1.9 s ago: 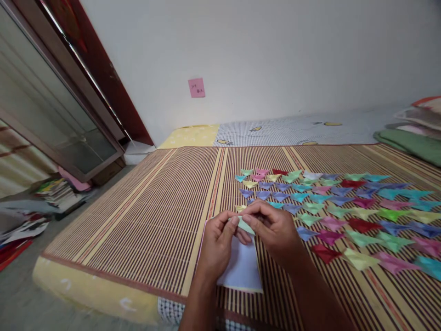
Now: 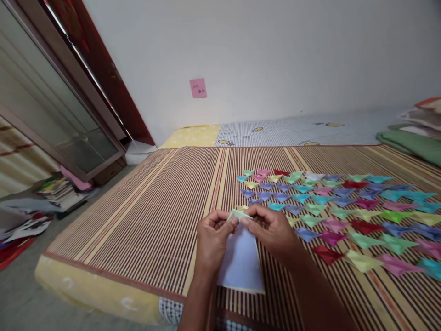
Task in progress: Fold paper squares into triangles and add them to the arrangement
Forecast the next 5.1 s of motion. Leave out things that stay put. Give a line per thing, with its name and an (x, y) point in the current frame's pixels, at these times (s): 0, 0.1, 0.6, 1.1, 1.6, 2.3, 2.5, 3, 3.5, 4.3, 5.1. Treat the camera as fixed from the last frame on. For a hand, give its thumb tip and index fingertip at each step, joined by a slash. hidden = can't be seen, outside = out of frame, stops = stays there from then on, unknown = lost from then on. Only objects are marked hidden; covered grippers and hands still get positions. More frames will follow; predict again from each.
left hand: (240, 217)/(236, 221) (243, 219)/(238, 222) (239, 214)/(239, 219) (237, 215)/(232, 209) (236, 216)/(235, 197) (235, 214)/(232, 199) (237, 214)/(236, 200) (236, 213)/(238, 205) (239, 213)/(238, 210) (242, 215)/(239, 208) (239, 216)/(237, 213)
right hand: (241, 218)/(242, 226) (241, 219)/(243, 227) (242, 216)/(243, 224) (246, 208)/(247, 222) (241, 210)/(241, 224) (241, 210)/(244, 212) (237, 216)/(235, 209) (236, 220)/(239, 211) (243, 222)/(238, 213) (247, 212)/(245, 212) (244, 214)/(243, 214)

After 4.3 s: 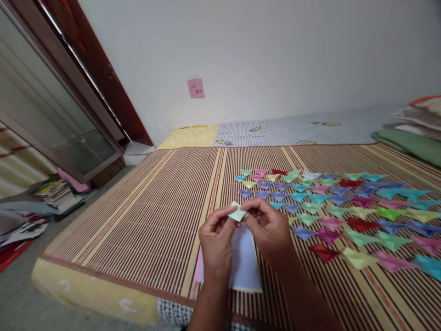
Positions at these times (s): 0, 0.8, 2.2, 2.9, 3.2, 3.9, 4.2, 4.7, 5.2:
light green folded origami paper: (237, 213) (235, 208) (239, 214) (235, 215) (235, 215) (243, 229) (244, 226) (240, 215) (239, 214)
left hand: (239, 215)/(236, 208) (236, 216)/(234, 213) (235, 214)/(234, 211) (234, 214)/(230, 215) (235, 215)/(232, 217) (245, 228)/(237, 230) (245, 225)/(239, 229) (241, 217)/(234, 219) (244, 220)/(239, 219)
right hand: (244, 212)/(242, 212) (241, 213)/(240, 213) (241, 213)/(245, 217) (237, 216)/(238, 212) (239, 216)/(239, 221) (243, 228)/(249, 236) (246, 226)/(251, 231) (243, 224)/(248, 231) (245, 216)/(245, 219)

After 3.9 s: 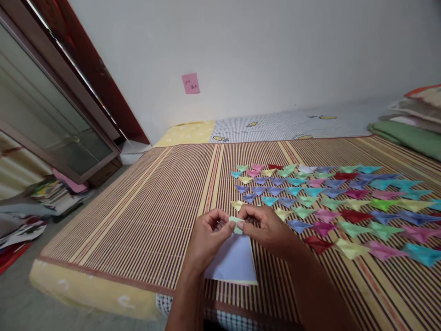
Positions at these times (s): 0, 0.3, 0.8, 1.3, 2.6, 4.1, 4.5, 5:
light green folded origami paper: (237, 224) (238, 222) (234, 210) (233, 210) (229, 205) (231, 208) (232, 209) (227, 213)
left hand: (239, 223)/(231, 225) (238, 220)/(233, 225) (235, 212)/(228, 215) (238, 215)/(233, 215) (228, 210)/(227, 211) (231, 208)/(231, 217) (232, 211)/(232, 221) (227, 210)/(226, 225)
right hand: (237, 223)/(243, 231) (239, 221)/(245, 226) (236, 219)/(242, 226) (239, 211)/(239, 214) (235, 209)/(235, 214) (235, 208)/(238, 218) (235, 211)/(239, 222) (230, 214)/(234, 227)

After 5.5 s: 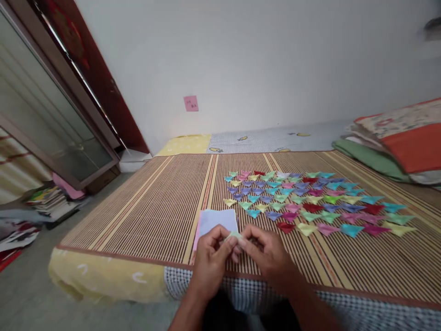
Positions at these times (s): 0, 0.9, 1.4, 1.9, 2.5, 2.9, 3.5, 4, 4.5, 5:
light green folded origami paper: (235, 236) outside outside outside outside outside outside outside outside outside
left hand: (239, 234)/(237, 247) outside outside outside outside outside outside outside outside outside
right hand: (238, 237)/(240, 250) outside outside unknown

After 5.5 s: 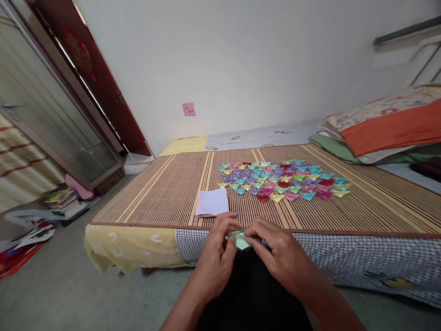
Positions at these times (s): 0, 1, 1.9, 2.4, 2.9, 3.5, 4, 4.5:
light green folded origami paper: (241, 240) (240, 236) (243, 231) (246, 236) (248, 238) (248, 242) (244, 244) (243, 243)
left hand: (237, 235)/(244, 231) (236, 234)/(241, 242) (237, 238)/(245, 241) (239, 241)/(248, 241) (241, 237)/(247, 240) (244, 238)/(251, 242) (239, 240)/(243, 244) (243, 240)/(242, 246)
right hand: (251, 236)/(247, 245) (255, 230)/(255, 239) (253, 231)/(253, 236) (247, 229)/(252, 239) (255, 231)/(257, 237) (255, 235)/(251, 240) (250, 235)/(250, 244) (250, 234)/(249, 245)

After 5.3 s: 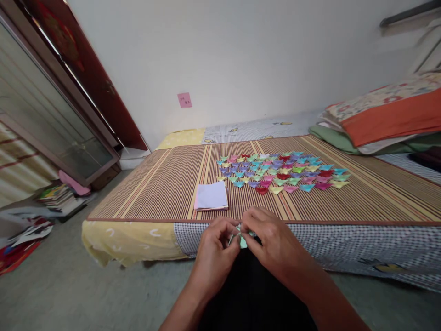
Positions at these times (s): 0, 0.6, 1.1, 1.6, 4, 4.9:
light green folded origami paper: (243, 239) (240, 235) (229, 237) (260, 225) (288, 146) hidden
left hand: (239, 235)/(239, 243) (232, 224)/(230, 216) (221, 212)/(237, 218) (238, 227)/(241, 235) unknown
right hand: (246, 229)/(247, 238) (247, 229)/(248, 238) (235, 232)/(230, 236) (266, 223)/(266, 228) (295, 145)/(295, 147) unknown

